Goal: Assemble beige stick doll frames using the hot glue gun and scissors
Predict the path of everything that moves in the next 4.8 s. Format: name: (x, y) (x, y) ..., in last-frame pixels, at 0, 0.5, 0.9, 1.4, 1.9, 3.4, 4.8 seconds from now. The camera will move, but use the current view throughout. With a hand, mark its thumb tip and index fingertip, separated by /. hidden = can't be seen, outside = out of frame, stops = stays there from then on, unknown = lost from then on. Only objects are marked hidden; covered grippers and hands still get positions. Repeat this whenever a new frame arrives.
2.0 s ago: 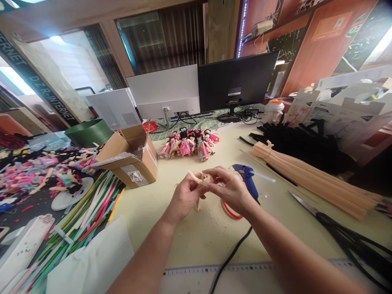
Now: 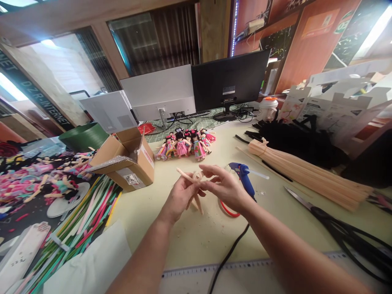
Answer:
beige pipe-cleaner doll frame: (196, 185) (200, 187) (200, 188) (198, 186) (201, 186) (192, 183) (200, 196)
left hand: (202, 181)/(202, 178) (208, 186)/(207, 188) (209, 187)/(210, 189) (205, 185)/(207, 187) (206, 186)/(209, 182) (191, 178)/(199, 180) (205, 195)/(201, 191)
right hand: (202, 181)/(199, 168) (202, 185)/(199, 181) (201, 185)/(202, 186) (201, 183)/(199, 175) (199, 190)/(198, 174) (207, 172)/(203, 177) (205, 184)/(206, 187)

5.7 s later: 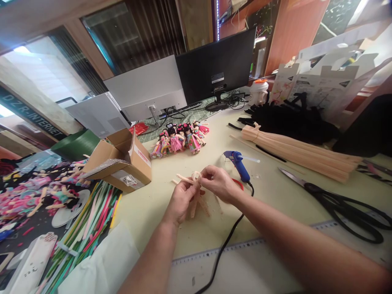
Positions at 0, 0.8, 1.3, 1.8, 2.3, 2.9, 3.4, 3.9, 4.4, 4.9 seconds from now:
left hand: (200, 182)/(200, 180) (199, 182)/(196, 182) (202, 184)/(199, 184) (203, 184)/(200, 182) (195, 181)/(194, 174) (199, 185)/(202, 184) (197, 184)/(193, 180) (200, 187)/(196, 183) stops
right hand: (202, 181)/(201, 182) (200, 179)/(201, 182) (204, 178)/(203, 177) (206, 176)/(205, 180) (202, 172)/(200, 178) (203, 173)/(202, 173) (205, 166)/(203, 170) (200, 177)/(201, 177) (201, 177)/(205, 178) (199, 177)/(197, 181)

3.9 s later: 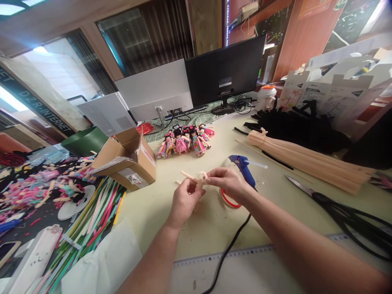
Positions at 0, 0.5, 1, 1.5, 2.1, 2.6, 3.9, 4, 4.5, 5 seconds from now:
left hand: (205, 189)/(201, 186) (206, 189)/(201, 185) (208, 189)/(200, 187) (206, 189)/(199, 189) (207, 188)/(200, 189) (207, 186)/(200, 186) (206, 186)/(207, 192) (206, 186)/(207, 192) (200, 183)/(204, 187) (204, 187)/(199, 187)
right hand: (206, 179)/(206, 180) (207, 180)/(210, 181) (205, 180)/(202, 184) (203, 180)/(202, 185) (204, 180)/(208, 185) (205, 175)/(208, 182) (206, 177)/(202, 178) (206, 177)/(201, 178) (212, 168)/(206, 169) (210, 175)/(211, 178)

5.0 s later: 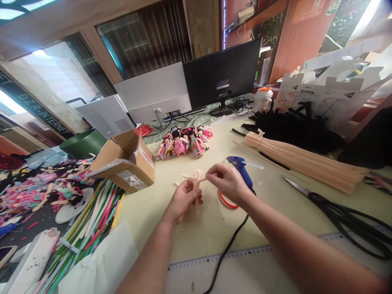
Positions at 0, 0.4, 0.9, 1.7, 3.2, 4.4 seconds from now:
beige pipe-cleaner doll frame: (197, 185) (194, 181) (196, 183) (204, 191) (204, 191) (195, 188)
left hand: (202, 188)/(197, 188) (195, 182)/(196, 186) (196, 182)/(199, 186) (204, 190)/(204, 187) (204, 195)/(210, 189) (196, 185)/(194, 180)
right hand: (207, 176)/(208, 179) (214, 165)/(210, 169) (211, 167)/(204, 167) (206, 179)/(202, 177) (210, 182)/(213, 188) (209, 173)/(204, 172)

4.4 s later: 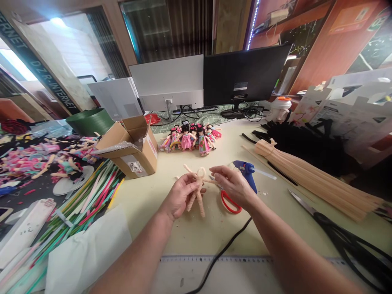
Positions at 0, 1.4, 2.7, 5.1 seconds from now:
beige pipe-cleaner doll frame: (199, 185) (199, 176) (195, 178) (190, 186)
beige pipe-cleaner stick: (190, 193) (188, 190) (172, 194) (178, 180)
left hand: (201, 182)/(199, 178) (182, 185)/(188, 178) (173, 177)/(170, 182) (122, 201)/(138, 196)
right hand: (215, 174)/(210, 171) (208, 190)/(210, 198) (206, 192)/(206, 200) (200, 198)/(199, 200)

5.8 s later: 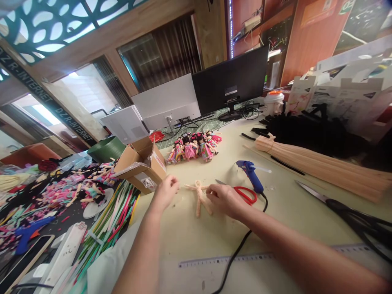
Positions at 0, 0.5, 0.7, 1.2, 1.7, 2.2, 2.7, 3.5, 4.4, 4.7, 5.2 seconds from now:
beige pipe-cleaner doll frame: (200, 193) (199, 195) (198, 196) (198, 189) (185, 178) (186, 177) (185, 179) (187, 174) stops
beige pipe-cleaner stick: (187, 188) (205, 188) (203, 188) (212, 177) (211, 188) (213, 197) stops
blue hot glue gun: (248, 168) (248, 168) (248, 168) (248, 168) (248, 168) (248, 168) (248, 168) (233, 160) (230, 180) (237, 171) (234, 175)
left hand: (177, 185)/(178, 186) (202, 186)/(201, 186) (197, 182)/(198, 187) (200, 187)/(197, 192) (189, 178)/(186, 176) (189, 177)/(187, 177) (185, 176)/(191, 174) (189, 177)/(187, 176) (190, 179)/(188, 178) (186, 175)/(186, 175) (186, 176)/(189, 176)
right hand: (211, 194)/(209, 197) (210, 187)/(211, 195) (210, 188)/(212, 196) (216, 180)/(215, 183) (218, 190)/(213, 187) (216, 181)/(215, 184) unknown

